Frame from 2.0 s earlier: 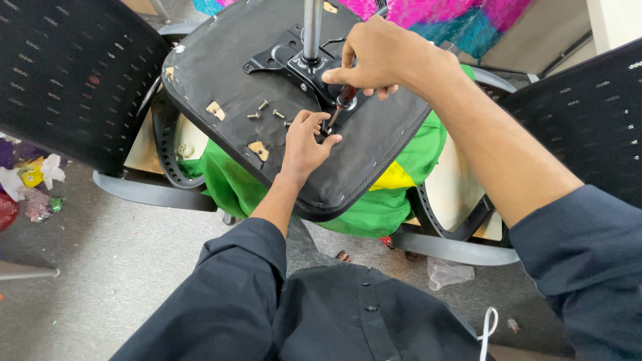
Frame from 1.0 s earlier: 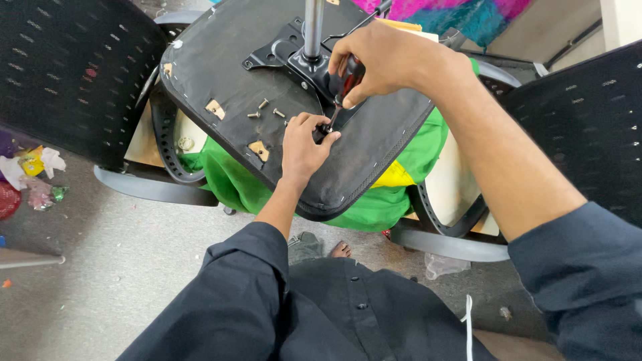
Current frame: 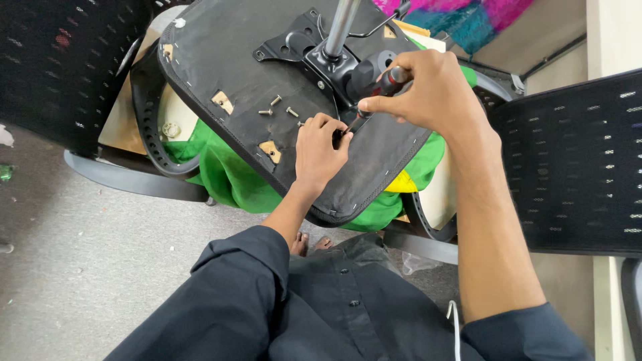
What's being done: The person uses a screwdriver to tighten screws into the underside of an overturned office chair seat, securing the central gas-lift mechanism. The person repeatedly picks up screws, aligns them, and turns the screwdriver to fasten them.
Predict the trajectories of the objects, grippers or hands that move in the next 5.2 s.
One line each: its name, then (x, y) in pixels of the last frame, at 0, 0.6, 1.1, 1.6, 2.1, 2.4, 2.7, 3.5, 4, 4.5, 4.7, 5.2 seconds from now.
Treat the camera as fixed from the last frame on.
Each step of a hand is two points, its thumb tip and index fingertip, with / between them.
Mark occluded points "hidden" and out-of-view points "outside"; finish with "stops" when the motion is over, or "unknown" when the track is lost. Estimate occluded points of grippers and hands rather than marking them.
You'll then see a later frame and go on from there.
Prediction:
right hand: (365, 106)/(392, 91) (381, 111)/(386, 78) (370, 77)/(387, 81) (366, 91)/(390, 83) (364, 96)/(369, 69) (354, 88)/(387, 83) (350, 86)/(376, 70) (365, 93)/(377, 59) (364, 94)/(385, 66) (357, 101)/(384, 83) (364, 99)/(380, 72) (355, 102)/(386, 93)

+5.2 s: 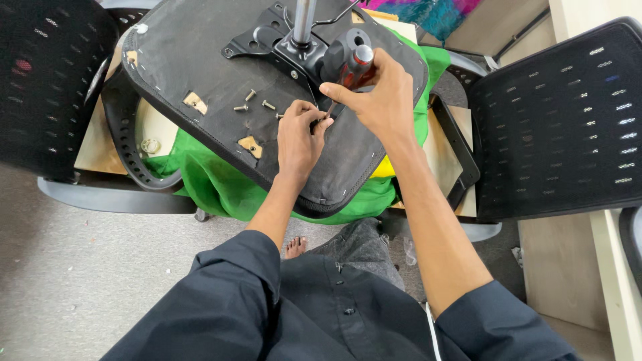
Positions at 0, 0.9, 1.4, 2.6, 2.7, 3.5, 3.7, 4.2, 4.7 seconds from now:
red and black screwdriver: (346, 83) (345, 81) (343, 82) (345, 82) (347, 84) (349, 82) (346, 83) (344, 79) (333, 79)
right hand: (326, 89)/(355, 76) (334, 86)/(339, 55) (318, 91)/(352, 74) (331, 92)/(339, 64) (326, 91)/(347, 80) (332, 92)/(351, 82) (322, 89)/(346, 82) (331, 88)/(345, 64) (328, 86)/(337, 53)

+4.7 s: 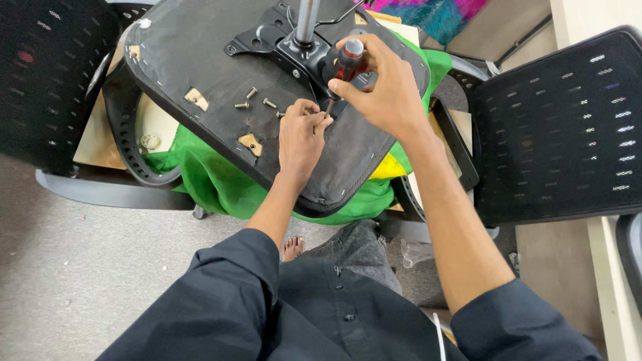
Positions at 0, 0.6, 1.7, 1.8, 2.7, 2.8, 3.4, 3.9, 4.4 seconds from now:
left hand: (330, 121)/(327, 118) (332, 135)/(325, 110) (312, 126)/(313, 109) stops
right hand: (335, 87)/(346, 54) (339, 77)/(367, 73) (347, 88)/(355, 59) (364, 87)/(351, 61) (353, 81)/(350, 62) (341, 75)/(355, 68) (359, 81)/(355, 63) (343, 79)/(345, 57) (330, 78)/(355, 80)

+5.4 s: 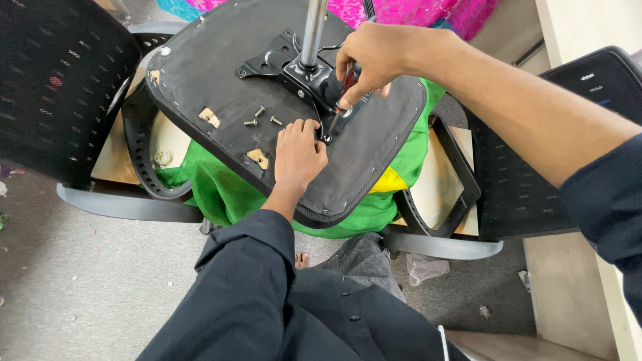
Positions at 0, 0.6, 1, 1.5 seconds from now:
right hand: (348, 107)/(351, 78) (335, 97)/(350, 83) (347, 103)/(346, 89) (339, 98)/(357, 95)

